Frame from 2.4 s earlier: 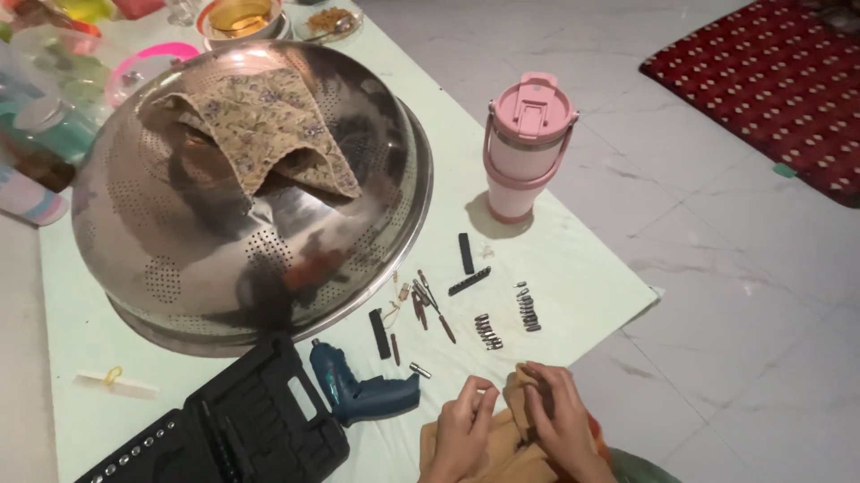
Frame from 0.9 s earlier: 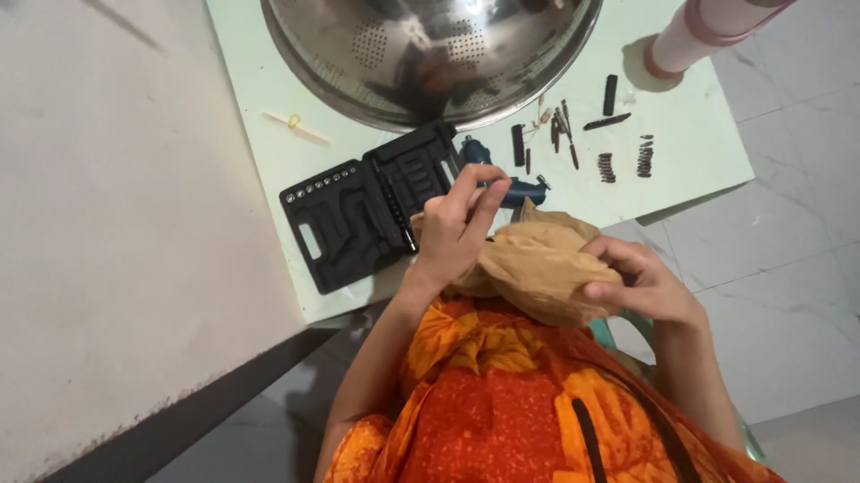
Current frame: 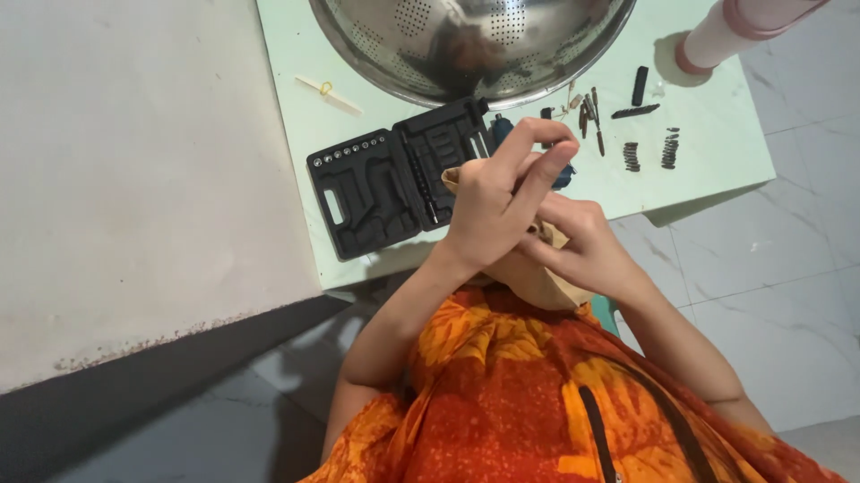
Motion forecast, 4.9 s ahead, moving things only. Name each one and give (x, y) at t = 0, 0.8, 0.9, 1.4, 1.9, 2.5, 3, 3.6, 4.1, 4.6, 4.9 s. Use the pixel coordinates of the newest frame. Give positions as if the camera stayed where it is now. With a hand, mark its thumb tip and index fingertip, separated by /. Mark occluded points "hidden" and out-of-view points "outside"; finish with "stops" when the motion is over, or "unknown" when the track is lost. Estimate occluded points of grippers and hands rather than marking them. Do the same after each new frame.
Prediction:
tan cloth: (535, 272) (556, 269) (560, 273) (556, 279) (551, 253) (546, 253) (537, 256) (545, 255) (547, 259) stops
small metal screwdriver bit: hidden hidden hidden hidden hidden hidden (513, 225) (534, 229) (535, 226) (545, 235) (547, 234)
left hand: (563, 151)/(558, 140) (514, 139)/(526, 135) (548, 154)/(556, 147) (557, 175)/(566, 177) (526, 170)/(541, 166) (542, 234)/(532, 187) (547, 243)/(551, 211) (567, 264)/(559, 216) (547, 236)/(548, 211) (551, 245)/(542, 228) (555, 247)/(551, 226)
right hand: (519, 242)/(512, 212) (615, 301)/(594, 224) (580, 282)/(553, 192) (557, 258)/(558, 244) (591, 190)/(561, 185) (553, 232)/(527, 218) (554, 236)/(540, 218) (564, 220)/(545, 221) (560, 239)/(549, 225) (562, 235)/(559, 239) (564, 234)/(558, 244)

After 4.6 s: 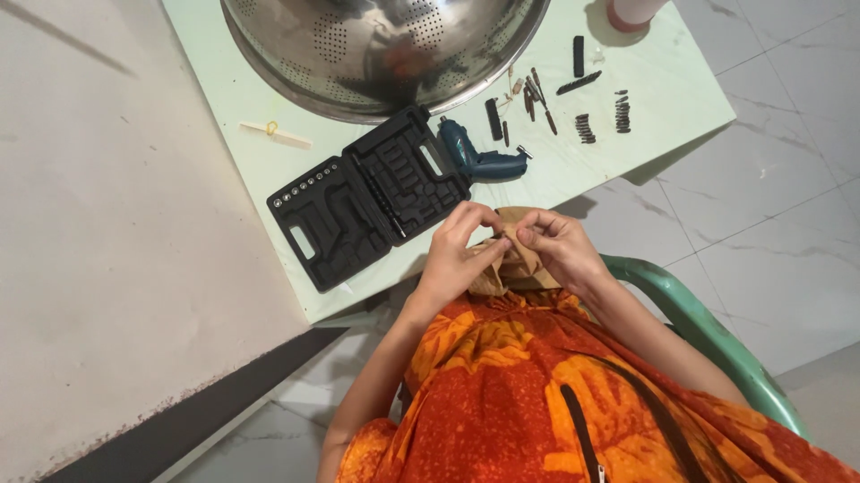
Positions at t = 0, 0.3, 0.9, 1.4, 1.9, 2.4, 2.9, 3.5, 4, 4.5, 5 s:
tan cloth: (512, 258) (510, 258) (501, 258) (499, 256) (497, 254) (493, 254) (492, 252) (510, 236) (524, 216) (583, 157) (579, 152)
black bit holder strip: (493, 118) (493, 118) (493, 118) (493, 118) (493, 118) (493, 118) (493, 118) (493, 118) (493, 118) (493, 118) (499, 134)
small metal screwdriver bit: (499, 233) (500, 233) (501, 232) (497, 230) (499, 229) (497, 223) (500, 227) (503, 216) hidden hidden hidden
left hand: (506, 242)/(495, 227) (509, 244)/(502, 224) (500, 238)/(493, 229) (495, 240)/(492, 227) (495, 235)/(497, 225) (492, 231)/(485, 221) (497, 238)/(494, 226) (497, 224)/(497, 213) (489, 199)/(498, 195) (505, 148)/(495, 134) (504, 139)/(481, 134)
right hand: (520, 228)/(519, 232) (521, 227)/(519, 238) (512, 241)/(524, 237) (515, 241)/(518, 238) (514, 236)/(520, 235) (518, 220)/(511, 218) (513, 227)/(505, 225) (518, 220)/(499, 223) (524, 230)/(514, 230) (544, 208)/(537, 214) (569, 201)/(558, 185)

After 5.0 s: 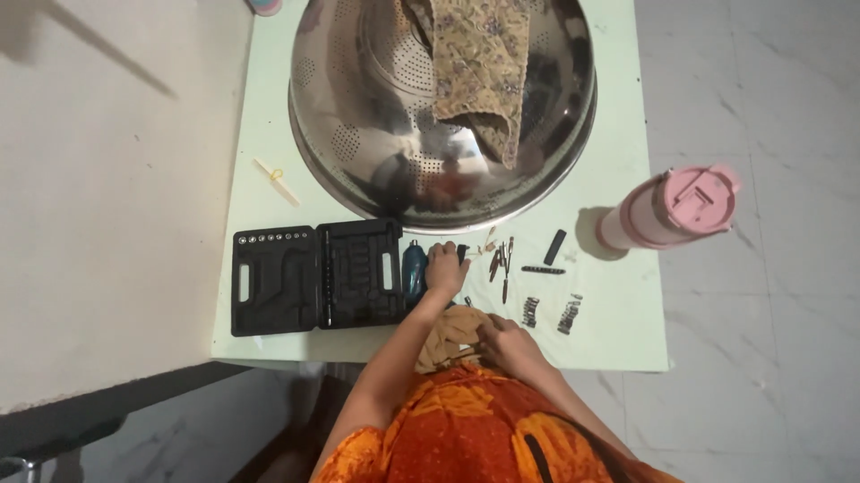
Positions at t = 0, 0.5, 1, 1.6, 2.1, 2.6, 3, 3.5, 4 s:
tan cloth: (453, 337) (467, 319) stops
black bit holder strip: (461, 258) (460, 259) (450, 279) (466, 292) (465, 296) (463, 298) (461, 293) (471, 296) (480, 301)
left hand: (471, 260)/(454, 246) (464, 255)/(453, 247) (450, 265)/(468, 256) (467, 279)/(482, 266) (464, 277)/(478, 273) (464, 280)/(473, 278) (459, 276)/(466, 264) (476, 288)/(477, 267) (485, 297)/(486, 276)
right hand: (482, 350)/(481, 330) (513, 310)/(512, 304) (509, 297)/(501, 284) (513, 293)/(509, 280) (514, 298)/(508, 288) (516, 298)/(511, 288) (517, 297)/(510, 285) (516, 296)/(513, 282) (509, 296)/(511, 285)

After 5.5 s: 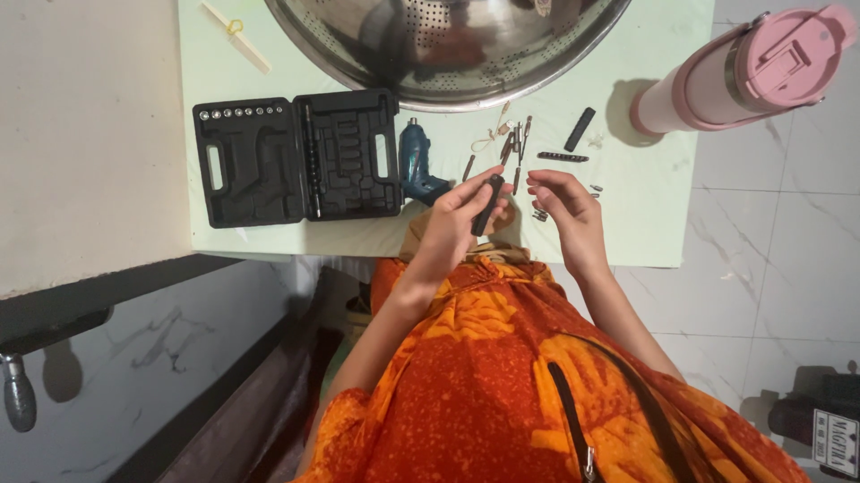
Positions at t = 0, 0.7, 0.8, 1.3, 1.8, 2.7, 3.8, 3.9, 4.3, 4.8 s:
black bit holder strip: (486, 205) (482, 202) (480, 203) (481, 205) (478, 206) (489, 209) (493, 207) (497, 209) (511, 209) (513, 217)
left hand: (488, 186)/(502, 169) (475, 175)/(496, 161) (474, 173)/(498, 163) (475, 176)/(495, 175) (475, 180)/(490, 174) (489, 189)/(507, 171) (492, 188)/(510, 175) (496, 186)/(513, 169) (503, 183)/(525, 169) (510, 184)/(522, 189)
right hand: (541, 191)/(533, 178) (541, 191)/(528, 184) (541, 192)/(528, 185) (540, 193)/(528, 186) (538, 193)/(525, 186) (487, 237)/(478, 239) (490, 239)/(489, 235) (494, 237)/(488, 231) (506, 239)/(511, 238) (507, 249)/(516, 242)

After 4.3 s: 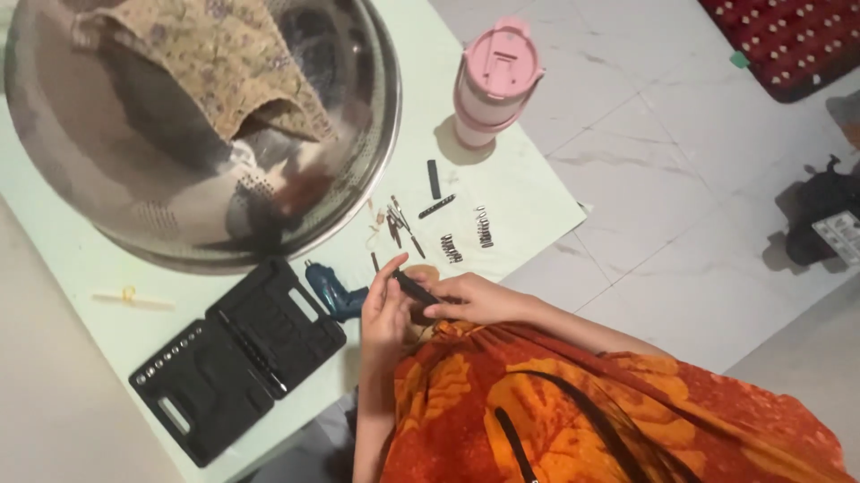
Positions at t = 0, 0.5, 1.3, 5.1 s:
black bit holder strip: (417, 291) (423, 295) (417, 295) (341, 311)
left hand: (392, 280)/(404, 257) (402, 275)/(415, 270) (400, 286)/(408, 267) (311, 317)/(317, 306)

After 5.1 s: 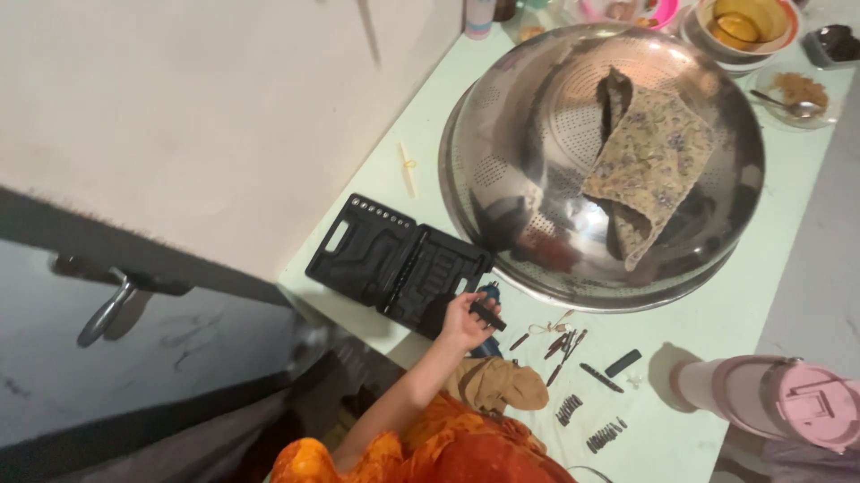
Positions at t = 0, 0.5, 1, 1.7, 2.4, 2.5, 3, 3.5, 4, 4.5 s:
black bit holder strip: (488, 315) (475, 304) (479, 303) (483, 301) (480, 334) (477, 332) (491, 336) (497, 351) stops
left hand: (473, 293)/(482, 293) (460, 286)/(467, 283) (469, 272)/(477, 265) (469, 296)/(475, 286) (470, 322)/(479, 314) (470, 324)/(478, 314) (482, 324)/(489, 316) (493, 336)/(498, 330) stops

